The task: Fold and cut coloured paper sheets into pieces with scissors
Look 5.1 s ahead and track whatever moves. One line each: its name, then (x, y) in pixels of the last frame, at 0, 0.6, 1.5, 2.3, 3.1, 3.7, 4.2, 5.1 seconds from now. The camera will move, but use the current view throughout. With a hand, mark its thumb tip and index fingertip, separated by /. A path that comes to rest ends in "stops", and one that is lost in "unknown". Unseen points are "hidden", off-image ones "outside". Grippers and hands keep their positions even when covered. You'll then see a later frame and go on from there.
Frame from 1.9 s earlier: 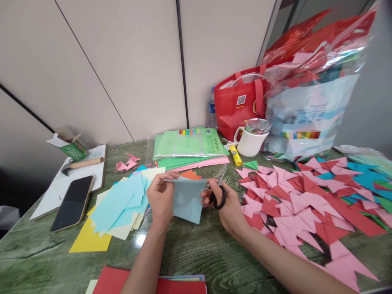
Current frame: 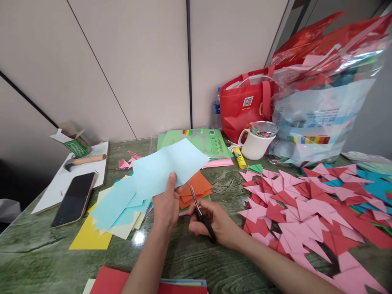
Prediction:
light blue paper sheet: (170, 167) (169, 172) (182, 175) stops
left hand: (175, 173)/(163, 163) (174, 175)/(165, 171) (188, 179)/(188, 183) (188, 180)/(188, 183) (185, 181)/(187, 182) (184, 181)/(183, 181) stops
right hand: (189, 233)/(191, 217) (190, 232)/(189, 218) (195, 233)/(191, 212) (191, 228)/(192, 215) (189, 229)/(192, 217) (189, 225)/(189, 213) stops

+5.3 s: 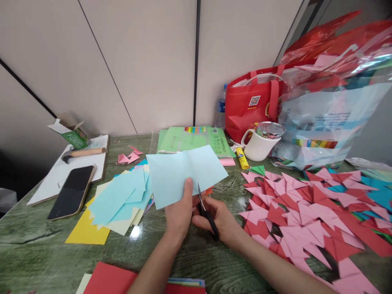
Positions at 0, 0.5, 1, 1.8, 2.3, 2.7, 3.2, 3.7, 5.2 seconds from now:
left hand: (189, 179)/(182, 178) (190, 180)/(183, 177) (190, 179)/(183, 177) (190, 179)/(180, 174) (197, 182)/(188, 177) (195, 182)/(187, 177) (196, 182)/(188, 177) (195, 182)/(192, 180) (196, 182)/(195, 184)
right hand: (193, 224)/(191, 210) (193, 221)/(193, 211) (192, 222)/(194, 213) (192, 218)/(196, 216) (194, 221)/(197, 208) (195, 221)/(196, 207) (194, 220)/(196, 208) (194, 218)/(196, 209) (194, 215)/(197, 209)

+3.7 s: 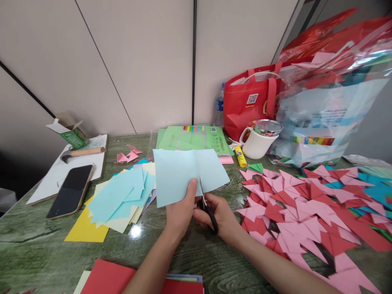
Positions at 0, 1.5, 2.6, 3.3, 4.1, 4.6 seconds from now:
black-handled scissors: (206, 206) (206, 204) (209, 202) (209, 202) (210, 202) (225, 195)
light blue paper sheet: (189, 175) (188, 176) (190, 175) (192, 176) (193, 177) (165, 159)
left hand: (193, 180)/(190, 178) (193, 180)/(193, 182) (199, 183)/(191, 179) (197, 182)/(191, 180) (198, 183)/(193, 182) (172, 168)/(171, 172)
right hand: (191, 215)/(194, 207) (191, 212)/(195, 206) (193, 209)/(197, 205) (193, 208)/(198, 207) (193, 207)/(199, 210) (208, 197)/(211, 187)

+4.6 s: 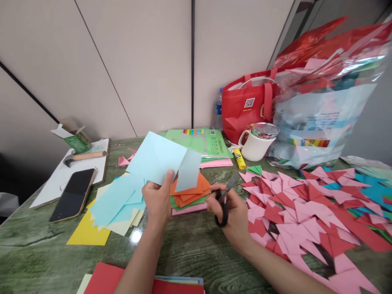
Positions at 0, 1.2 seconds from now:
light blue paper sheet: (165, 162) (198, 176)
left hand: (173, 171)/(171, 175) (218, 214)/(216, 190)
right hand: (207, 198)/(211, 189) (219, 181)/(221, 178)

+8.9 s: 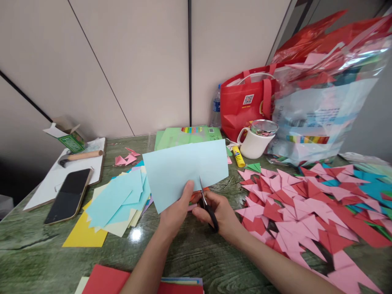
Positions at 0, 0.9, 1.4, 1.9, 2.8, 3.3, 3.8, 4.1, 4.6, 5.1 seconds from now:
black-handled scissors: (206, 204) (206, 203) (208, 203) (208, 202) (209, 202) (209, 201) (209, 201) (208, 200) (199, 208) (199, 208)
light blue paper sheet: hidden (187, 171) (190, 172) (189, 171) (190, 171) (190, 172) (191, 173) (192, 175) (186, 172) (119, 180)
right hand: (192, 210)/(194, 205) (192, 208)/(194, 199) (193, 208)/(200, 205) (193, 205)/(200, 204) (194, 204)/(197, 203) (193, 205)/(196, 203) (193, 206)/(199, 205) (193, 204)/(198, 206) (187, 215)/(190, 213) (187, 216)/(190, 214)

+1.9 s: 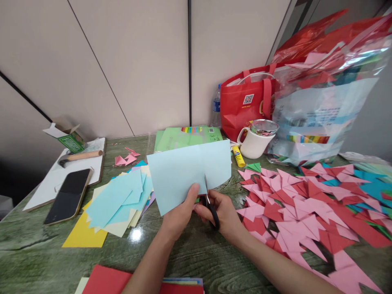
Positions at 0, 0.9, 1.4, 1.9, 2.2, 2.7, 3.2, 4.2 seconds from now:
black-handled scissors: (208, 203) (209, 202) (209, 201) (209, 201) (208, 200) (199, 208) (199, 208) (227, 189)
light blue paper sheet: (189, 171) (190, 171) (190, 172) (191, 173) (192, 175) (186, 172) (119, 180) (121, 194)
folded orange paper: (193, 194) (193, 194) (193, 194) (193, 194) (193, 194) (193, 194) (193, 194) (187, 180)
left hand: (194, 184)/(189, 180) (195, 186)/(194, 183) (194, 185)/(194, 183) (196, 186)/(195, 187) (194, 184)/(194, 183) (185, 177)/(177, 170) (132, 180)/(122, 183) (191, 187)/(191, 183)
right hand: (193, 206)/(200, 204) (194, 204)/(197, 203) (193, 205)/(196, 203) (193, 206)/(199, 205) (194, 204)/(198, 206) (187, 215)/(190, 213) (187, 216)/(191, 215) (217, 182)/(217, 179)

